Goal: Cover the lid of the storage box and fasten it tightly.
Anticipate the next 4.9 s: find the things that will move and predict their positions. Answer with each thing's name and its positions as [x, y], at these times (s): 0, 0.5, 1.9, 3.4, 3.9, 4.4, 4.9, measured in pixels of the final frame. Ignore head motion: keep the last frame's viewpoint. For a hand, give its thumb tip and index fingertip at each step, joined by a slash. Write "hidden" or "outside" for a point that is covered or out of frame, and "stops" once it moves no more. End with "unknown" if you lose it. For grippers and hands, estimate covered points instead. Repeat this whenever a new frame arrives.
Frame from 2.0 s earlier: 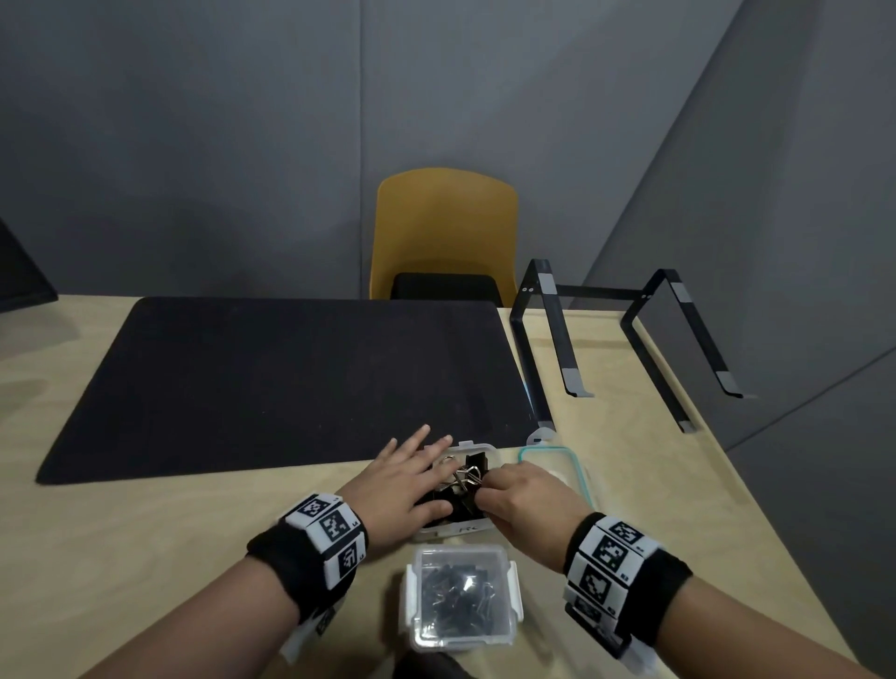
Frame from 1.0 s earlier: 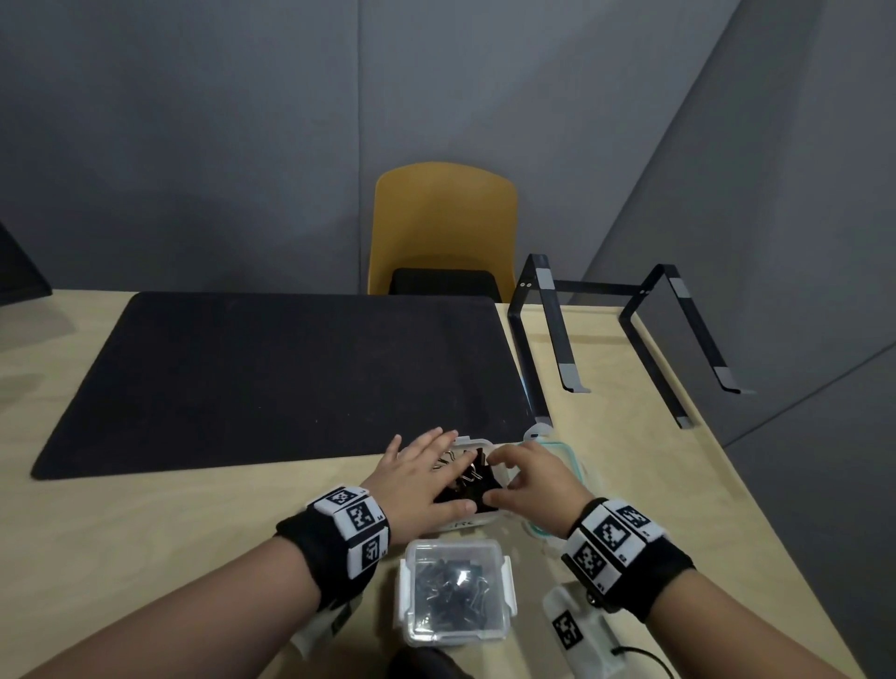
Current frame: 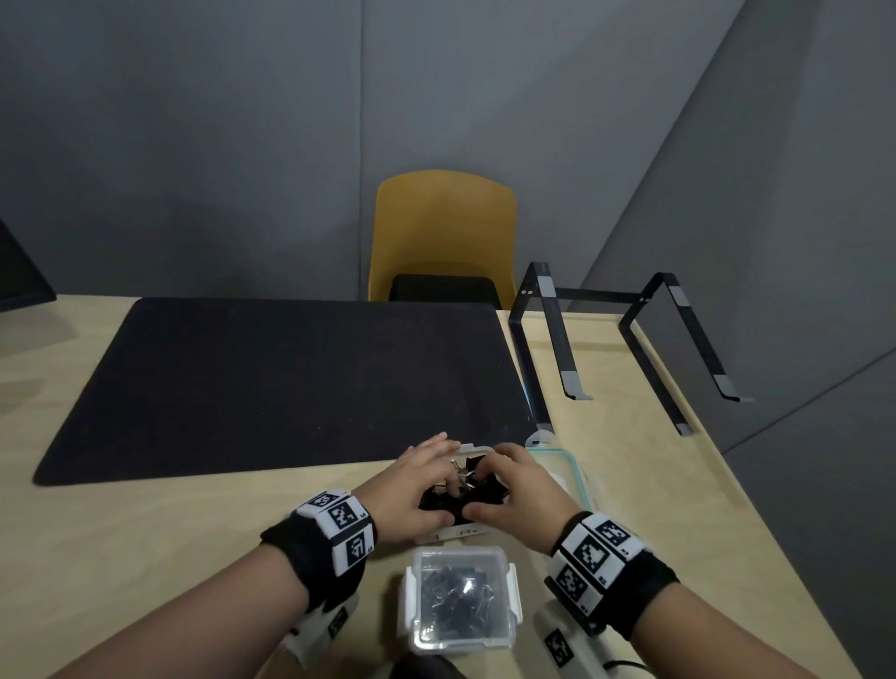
clear lid with teal rim and yellow-green sticker: [561, 476] [561, 476] [561, 476] [538, 473] [471, 474] [449, 487] [448, 485]
clear storage box of large black binder clips: [463, 496] [463, 496] [470, 498] [471, 497] [436, 496] [444, 510] [449, 511]
left hand: [455, 515]/[459, 490] [450, 512]/[460, 500] [478, 489]/[477, 434] [497, 503]/[487, 423] [450, 538]/[406, 414] [447, 544]/[408, 415] [430, 496]/[427, 441]
right hand: [463, 510]/[474, 477] [465, 514]/[467, 485] [477, 504]/[475, 467] [546, 460]/[556, 460] [457, 525]/[474, 488] [465, 506]/[437, 479] [482, 519]/[433, 487]

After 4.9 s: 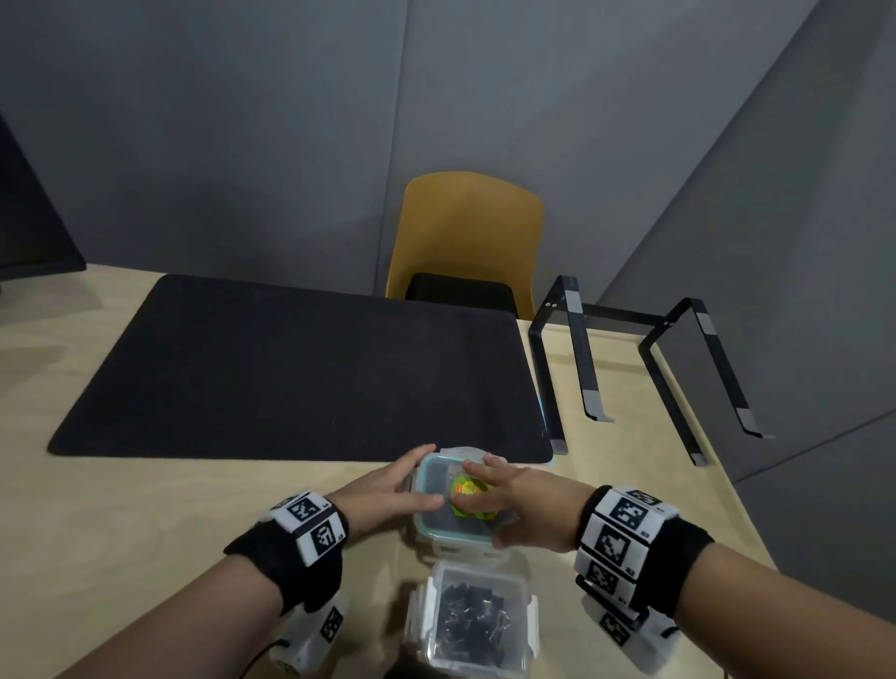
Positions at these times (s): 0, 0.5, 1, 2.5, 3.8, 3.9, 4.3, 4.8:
clear lid with teal rim and yellow-green sticker: [463, 497] [462, 497] [470, 499] [472, 500] [446, 496] [443, 496] stops
clear storage box of large black binder clips: [461, 522] [460, 521] [467, 524] [470, 525] [440, 514] stops
left hand: [445, 506]/[442, 448] [454, 509]/[447, 463] [451, 508]/[425, 500] [461, 512]/[428, 476] [426, 482]/[425, 478] [426, 483]/[409, 485] [424, 477]/[402, 499] [429, 476]/[411, 485]
right hand: [494, 535]/[446, 496] [487, 534]/[443, 490] [497, 541]/[510, 511] [495, 527]/[520, 514] [418, 542]/[439, 434] [417, 543]/[437, 436] [419, 548]/[440, 448] [410, 542]/[440, 431]

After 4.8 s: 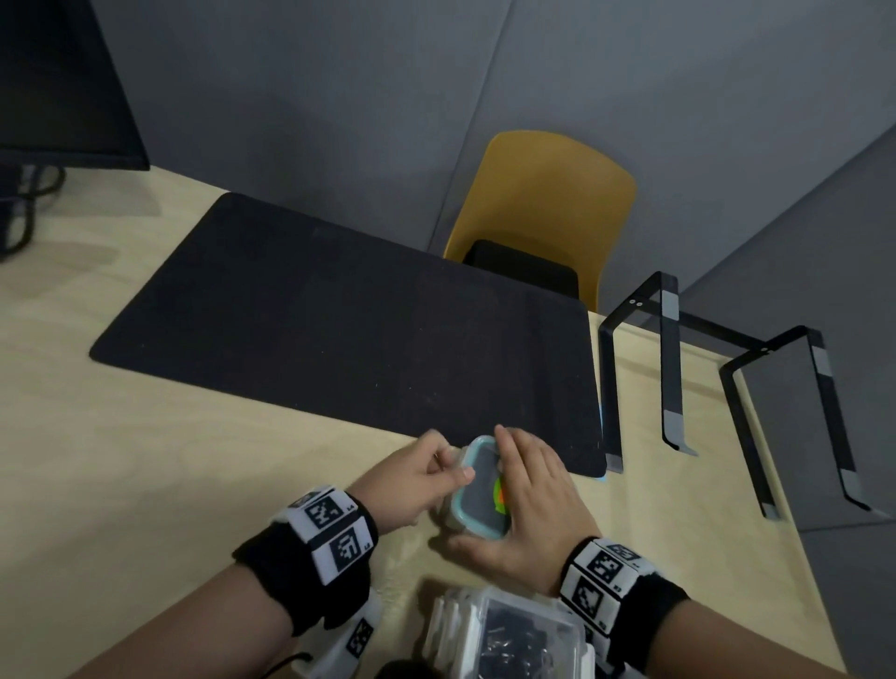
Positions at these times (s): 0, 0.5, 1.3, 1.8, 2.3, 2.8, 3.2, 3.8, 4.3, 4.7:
clear lid with teal rim and yellow-green sticker: [490, 491] [511, 505] [670, 569] [725, 568] [691, 568] outside stops
clear storage box of large black binder clips: [479, 512] [481, 513] [507, 503] [516, 512] [517, 510] [514, 511] [515, 511] [512, 513] [514, 509] [523, 515]
left hand: [474, 469]/[452, 474] [480, 486]/[454, 462] [465, 475]/[487, 431] [488, 488]/[508, 459] [499, 526]/[514, 463] [492, 524]/[501, 482] [491, 527]/[502, 490] [492, 521]/[501, 489] [496, 510]/[511, 478] [531, 519]/[537, 473]
right hand: [447, 543]/[494, 422] [452, 551]/[487, 416] [544, 520]/[598, 447] [573, 511]/[621, 465] [554, 534]/[615, 474] [575, 523]/[559, 489] [547, 495]/[545, 493] [535, 529]/[538, 478] [542, 526]/[531, 483] [547, 526]/[544, 500]

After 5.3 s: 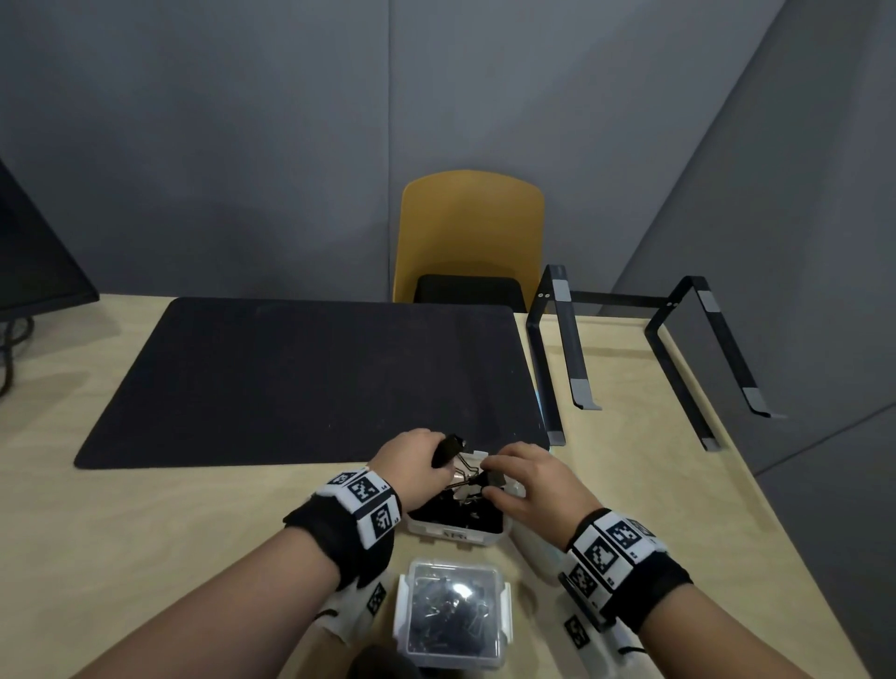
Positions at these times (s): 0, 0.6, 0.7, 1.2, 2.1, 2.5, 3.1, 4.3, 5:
large black binder clip: [448, 451] [431, 444] [428, 441] [416, 435] [423, 448] [435, 444] [451, 466] [435, 474] [432, 484]
large black binder clip: [493, 480] [485, 465] [483, 469] [476, 477] [470, 486] [474, 489] [476, 487] [468, 457] [506, 426]
left hand: [456, 457]/[451, 462] [451, 459]/[438, 454] [443, 455]/[437, 452] [428, 443]/[427, 453] [442, 468]/[443, 438] [444, 465]/[447, 410] [450, 503]/[457, 465] [449, 497]/[462, 455] [449, 498]/[458, 463]
right hand: [483, 488]/[479, 473] [484, 449]/[488, 452] [483, 449]/[488, 452] [492, 459]/[486, 468] [465, 465]/[460, 470] [478, 452]/[471, 464] [502, 460]/[493, 466] [496, 485]/[491, 486] [498, 431]/[504, 431]

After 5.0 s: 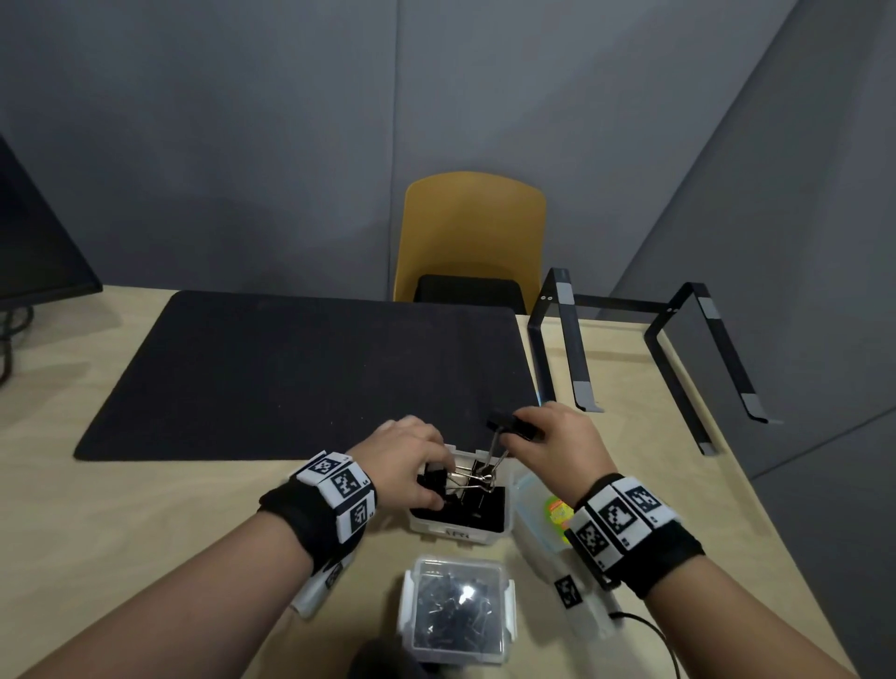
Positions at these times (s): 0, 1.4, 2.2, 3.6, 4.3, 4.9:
clear lid with teal rim and yellow-green sticker: [554, 517] [554, 517] [554, 517] [503, 511] [437, 490] [425, 468]
clear storage box of large black binder clips: [462, 501] [467, 497] [469, 496] [454, 498] [447, 507] [439, 508]
large black binder clip: [510, 426] [488, 490] hidden hidden hidden hidden
left hand: [452, 496]/[461, 461] [454, 509]/[463, 453] [467, 513]/[483, 473] [442, 540]/[440, 425] [439, 484]/[434, 443] [430, 487]/[430, 449]
right hand: [502, 431]/[508, 431] [491, 479]/[499, 478] [489, 491]/[498, 496] [500, 541]/[502, 416] [464, 546]/[436, 429] [434, 544]/[436, 436]

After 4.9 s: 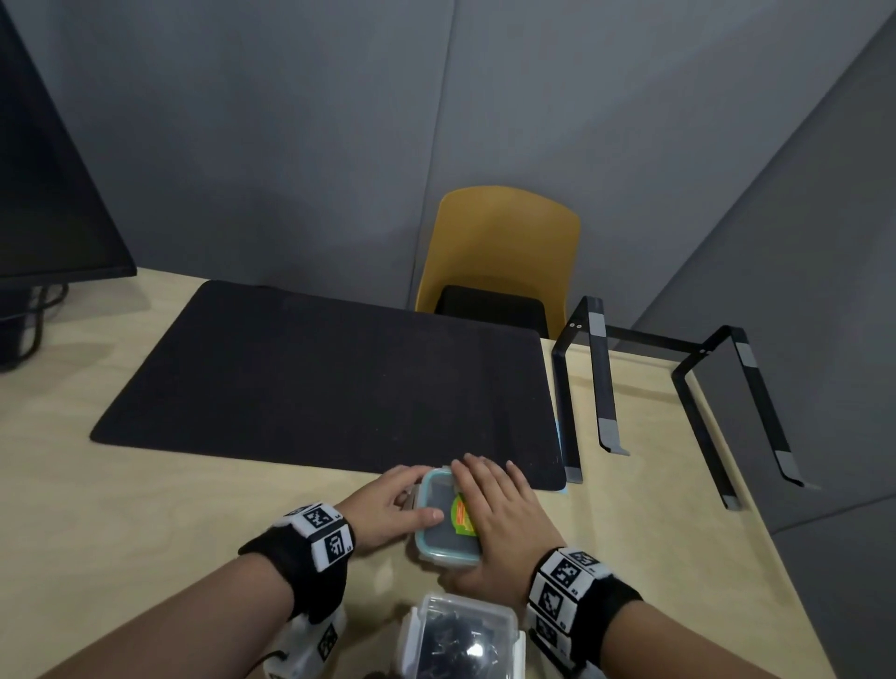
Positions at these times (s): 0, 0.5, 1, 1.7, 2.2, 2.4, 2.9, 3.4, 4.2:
clear lid with teal rim and yellow-green sticker: [456, 517] [452, 517] [449, 517] [451, 516] [468, 516] [476, 517] stops
clear storage box of large black binder clips: [448, 536] [445, 537] [443, 537] [443, 536] [459, 547] [469, 548] [477, 541] stops
left hand: [441, 513]/[444, 472] [441, 509]/[442, 468] [443, 511]/[436, 474] [439, 508]/[421, 529] [435, 496]/[471, 461] [460, 533]/[476, 473] [477, 569]/[483, 461] stops
right hand: [441, 574]/[452, 459] [436, 580]/[463, 484] [426, 565]/[451, 463] [413, 572]/[449, 448] [459, 581]/[472, 472] [480, 583]/[490, 480] [471, 572]/[488, 482] [508, 517]/[529, 476] [504, 512]/[520, 528]

